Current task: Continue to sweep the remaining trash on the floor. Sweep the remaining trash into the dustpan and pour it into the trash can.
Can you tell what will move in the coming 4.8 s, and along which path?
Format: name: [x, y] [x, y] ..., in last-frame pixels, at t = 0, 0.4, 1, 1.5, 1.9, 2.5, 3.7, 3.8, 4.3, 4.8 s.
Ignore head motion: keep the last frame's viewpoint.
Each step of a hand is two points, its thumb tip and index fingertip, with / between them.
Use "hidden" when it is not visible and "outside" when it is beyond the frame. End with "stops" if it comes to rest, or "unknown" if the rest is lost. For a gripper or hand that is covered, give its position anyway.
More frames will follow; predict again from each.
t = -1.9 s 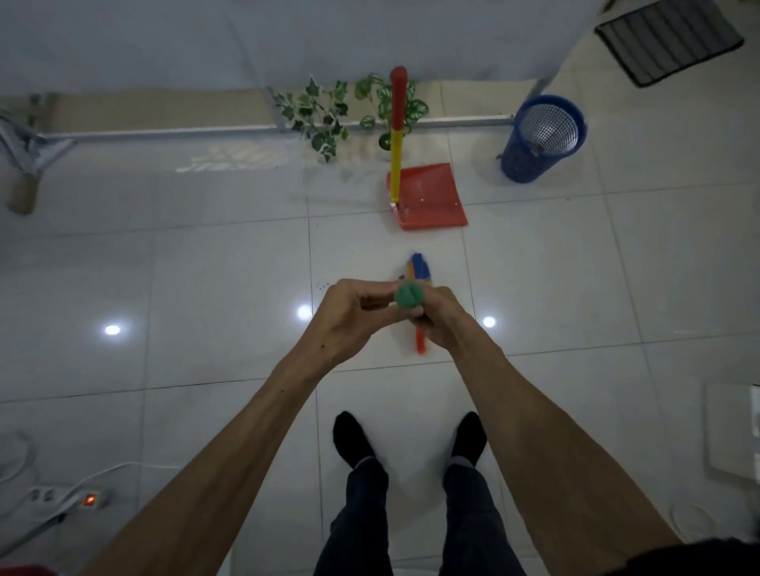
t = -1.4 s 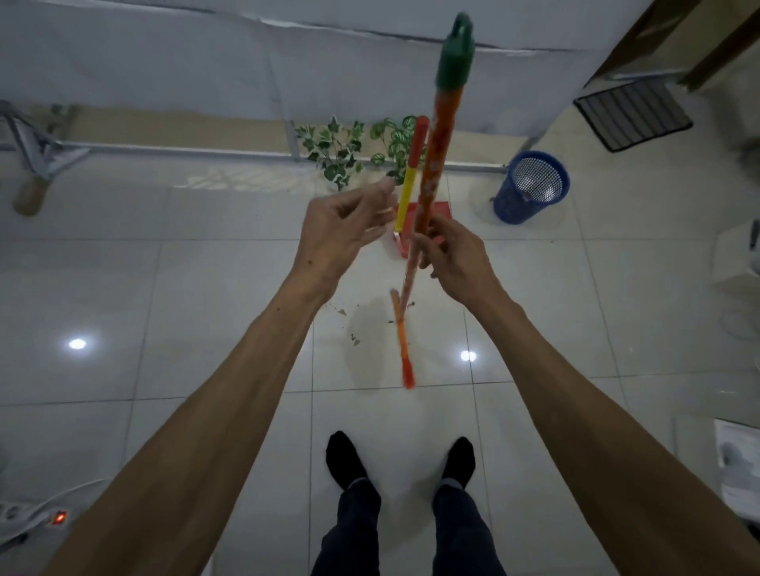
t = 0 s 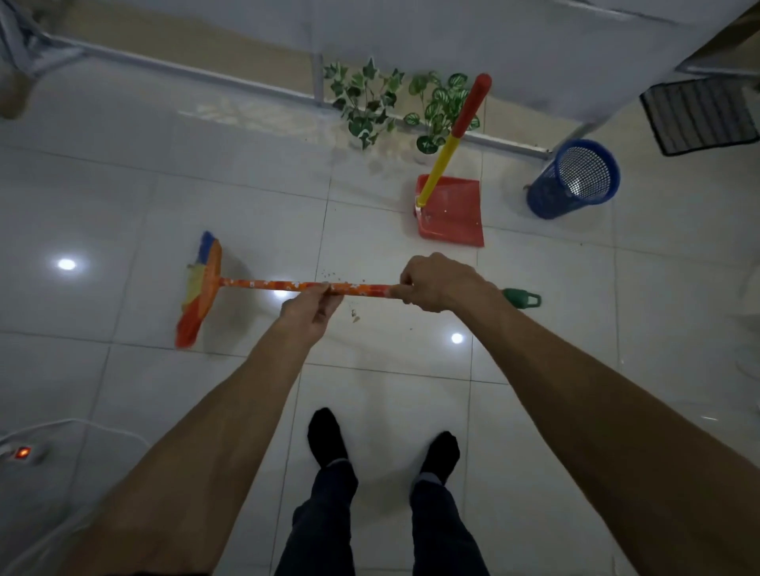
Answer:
orange broom with multicolored bristles: [283, 286] [351, 295] [568, 298] [514, 307] [582, 280] [621, 217] [557, 182] [541, 184] [523, 185] [539, 181]
red dustpan with yellow and red handle: [443, 204] [443, 204] [443, 204] [443, 204] [443, 204] [443, 204] [443, 204] [443, 204] [440, 204] [419, 192]
left hand: [333, 286]/[332, 288] [399, 301]/[395, 303] [609, 293]/[615, 295] [546, 299]/[527, 300] [604, 273]/[607, 272] [645, 211]/[628, 216] [539, 105]/[474, 97] [536, 101]/[475, 82] [501, 84]/[480, 86] [517, 75]/[504, 72]
right hand: [385, 288]/[414, 299] [437, 305]/[444, 314] [657, 295]/[673, 297] [598, 294]/[628, 294] [652, 264]/[659, 260] [705, 199]/[711, 208] [630, 165]/[632, 173] [610, 171]/[616, 177] [594, 172]/[601, 180] [590, 167]/[612, 166]

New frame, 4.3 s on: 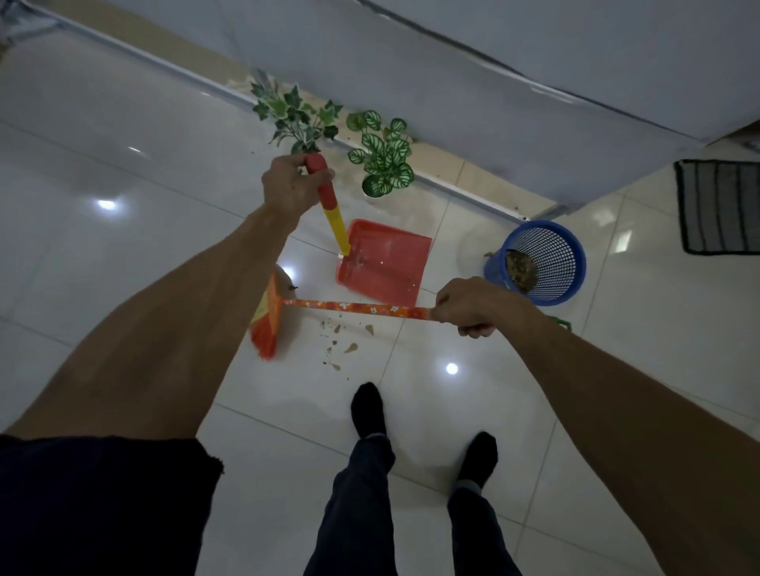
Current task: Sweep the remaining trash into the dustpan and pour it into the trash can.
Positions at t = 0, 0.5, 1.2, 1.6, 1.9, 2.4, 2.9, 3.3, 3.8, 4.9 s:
orange broom with multicolored bristles: [332, 306] [326, 315] [438, 403] [419, 405] [382, 398] [373, 441] [375, 516] [374, 562] outside outside
red dustpan with yellow and red handle: [370, 255] [328, 244] [240, 379] [290, 440] [307, 430] [299, 448] [319, 442] [318, 441] [323, 444] [319, 452]
small pile of brown debris: [344, 342] [344, 342] [344, 342] [344, 342] [344, 342] [344, 342] [344, 342] [344, 342] [344, 342] outside
left hand: [332, 173]/[318, 166] [270, 189]/[264, 180] outside outside outside outside outside outside outside outside
right hand: [429, 312]/[446, 321] [411, 310]/[439, 318] [551, 386]/[573, 387] [556, 405]/[561, 400] [484, 411]/[479, 395] [447, 447]/[442, 430] [459, 511]/[466, 490] [462, 545]/[471, 520] outside/[496, 546] outside/[517, 570]

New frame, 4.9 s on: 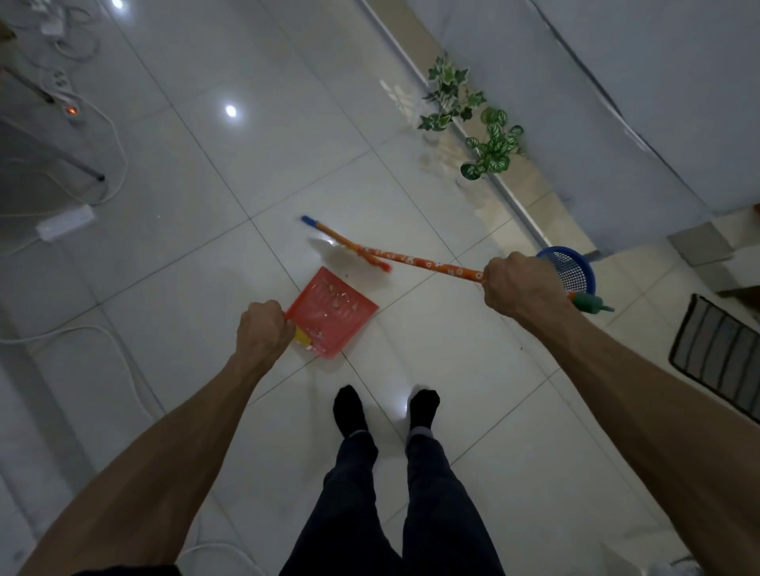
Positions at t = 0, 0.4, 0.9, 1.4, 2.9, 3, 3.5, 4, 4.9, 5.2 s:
orange broom with multicolored bristles: [404, 259] [389, 281] [369, 277] [370, 260] [339, 287] [330, 297] [341, 277] [413, 242] [565, 137] [590, 101]
red dustpan with yellow and red handle: [321, 317] [304, 323] [297, 320] [262, 324] [257, 338] [257, 339] [258, 338] [290, 308] [467, 170] [499, 146]
small pile of brown debris: [335, 302] [320, 308] [314, 306] [289, 305] [281, 314] [281, 315] [280, 317] [303, 293] [421, 215] [441, 202]
left hand: [289, 324]/[277, 330] [265, 325]/[256, 330] [253, 324]/[241, 329] [213, 326]/[204, 330] [213, 359]/[195, 355] [214, 360]/[201, 357] [208, 351]/[200, 350] [249, 302]/[249, 301] [437, 121]/[426, 117] [475, 104]/[462, 98]
right hand: [492, 277]/[499, 279] [452, 301]/[458, 298] [460, 281]/[472, 281] [437, 282]/[445, 281] [401, 301]/[426, 300] [396, 309]/[418, 307] [425, 276]/[447, 272] [494, 252]/[511, 243] [638, 93]/[651, 95] [661, 64]/[658, 65]

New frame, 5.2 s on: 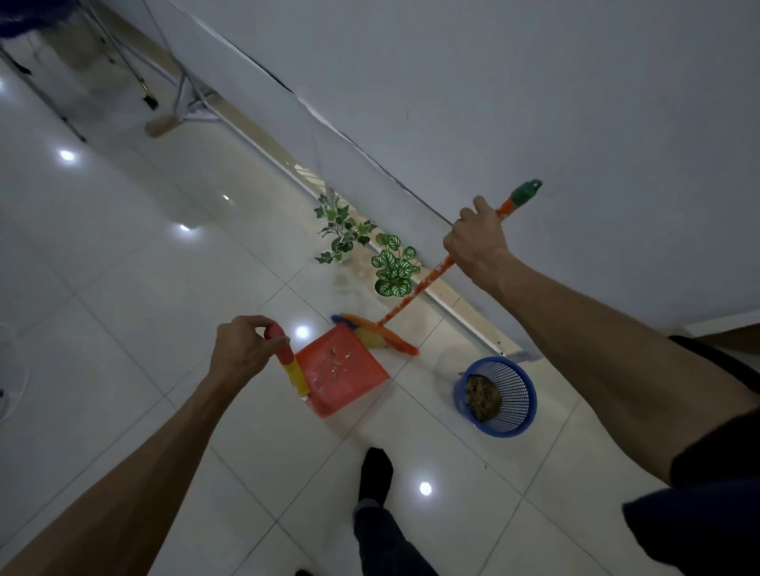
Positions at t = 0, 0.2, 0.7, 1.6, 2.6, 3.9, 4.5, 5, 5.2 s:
orange broom with multicolored bristles: [425, 283] [432, 267] [437, 267] [460, 258] stops
red dustpan with yellow and red handle: [329, 371] [342, 349] [337, 349] [323, 368] outside [558, 432] [529, 398] stops
small pile of brown debris: [337, 362] [351, 341] [348, 342] [336, 360] hidden [559, 433] [515, 381] hidden hidden
left hand: [287, 339]/[276, 331] [302, 319]/[290, 310] [281, 306]/[267, 296] [263, 336]/[251, 322] [301, 479]/[291, 457] [508, 333]/[491, 331] [440, 328]/[442, 322] [401, 341]/[414, 339] [393, 338]/[407, 335]
right hand: [471, 254]/[469, 254] [481, 237]/[480, 233] [491, 218]/[489, 219] [431, 253]/[441, 237] [322, 459]/[318, 473] [509, 391]/[508, 394] [466, 362]/[463, 371] [450, 364]/[453, 376] [446, 359]/[452, 380]

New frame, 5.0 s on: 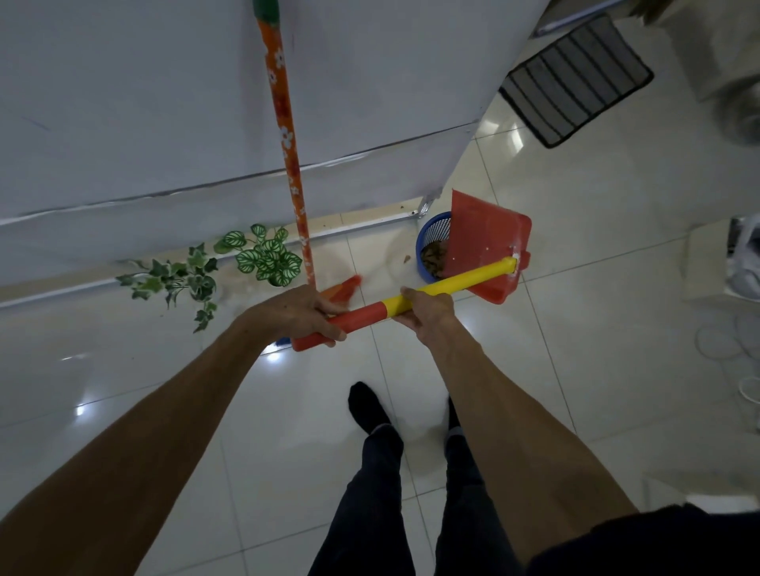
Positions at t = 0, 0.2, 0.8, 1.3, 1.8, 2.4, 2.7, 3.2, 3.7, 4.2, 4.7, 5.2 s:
orange broom with multicolored bristles: [296, 190] [296, 190] [296, 190] [296, 190] [296, 190] [296, 190] [296, 215] [306, 214] [338, 273] [420, 348] [425, 336] [426, 318]
red dustpan with yellow and red handle: [481, 255] [484, 252] [489, 260] [517, 268] [490, 440] [333, 475] [252, 461] [231, 431] [225, 460] [202, 485] [272, 414] [308, 398]
left hand: [345, 341]/[351, 320] [335, 347]/[342, 323] [346, 352]/[351, 328] [405, 274]/[419, 260] [525, 373]/[509, 331] [301, 432]/[293, 387] [195, 409]/[200, 373] [104, 341]/[152, 326] [121, 331]/[171, 332] [257, 410]/[245, 411] [285, 413]/[272, 411] [290, 403]/[292, 393]
right hand: [398, 293]/[411, 297] [391, 293]/[413, 299] [401, 298]/[419, 302] [459, 241]/[476, 247] [490, 330]/[476, 342] [370, 312]/[367, 297] [323, 246]/[297, 237] [309, 201]/[299, 192] [339, 255]/[342, 246] [453, 366]/[464, 351] [474, 369]/[480, 360] [466, 349]/[470, 349]

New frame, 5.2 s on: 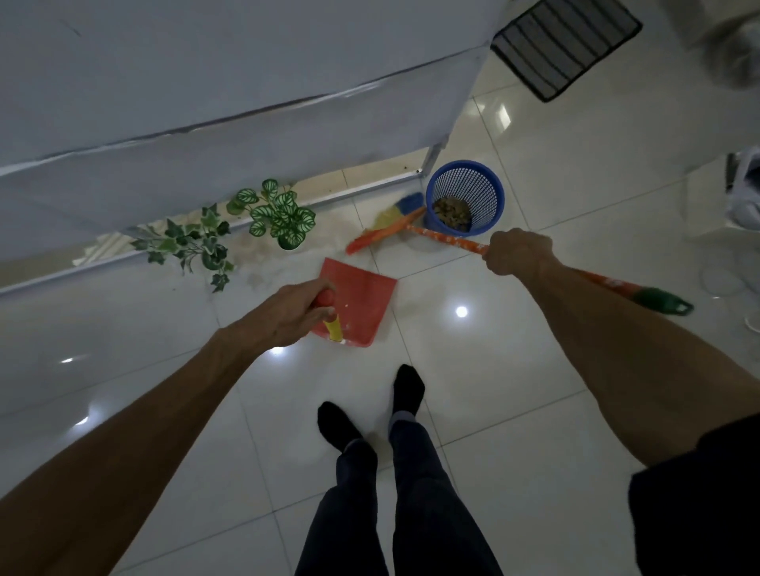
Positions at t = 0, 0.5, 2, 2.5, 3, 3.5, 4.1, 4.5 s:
orange broom with multicolored bristles: [451, 240] [432, 264] [472, 269] [475, 240] [466, 239] [375, 142] [356, 134] [330, 115]
red dustpan with yellow and red handle: [349, 305] [373, 304] [403, 318] [401, 322] [368, 360] [317, 312] [285, 289] [305, 345]
left hand: [333, 310]/[334, 303] [344, 321]/[347, 308] [381, 323]/[384, 315] [366, 348]/[369, 333] [325, 351]/[332, 329] [272, 322]/[286, 302] [243, 313]/[262, 293] [255, 357]/[273, 337]
right hand: [496, 256]/[500, 257] [487, 278]/[493, 288] [534, 280]/[546, 296] [539, 245]/[559, 257] [515, 217]/[512, 193] [392, 110]/[388, 94] [376, 99]/[364, 88] [369, 127]/[336, 90]

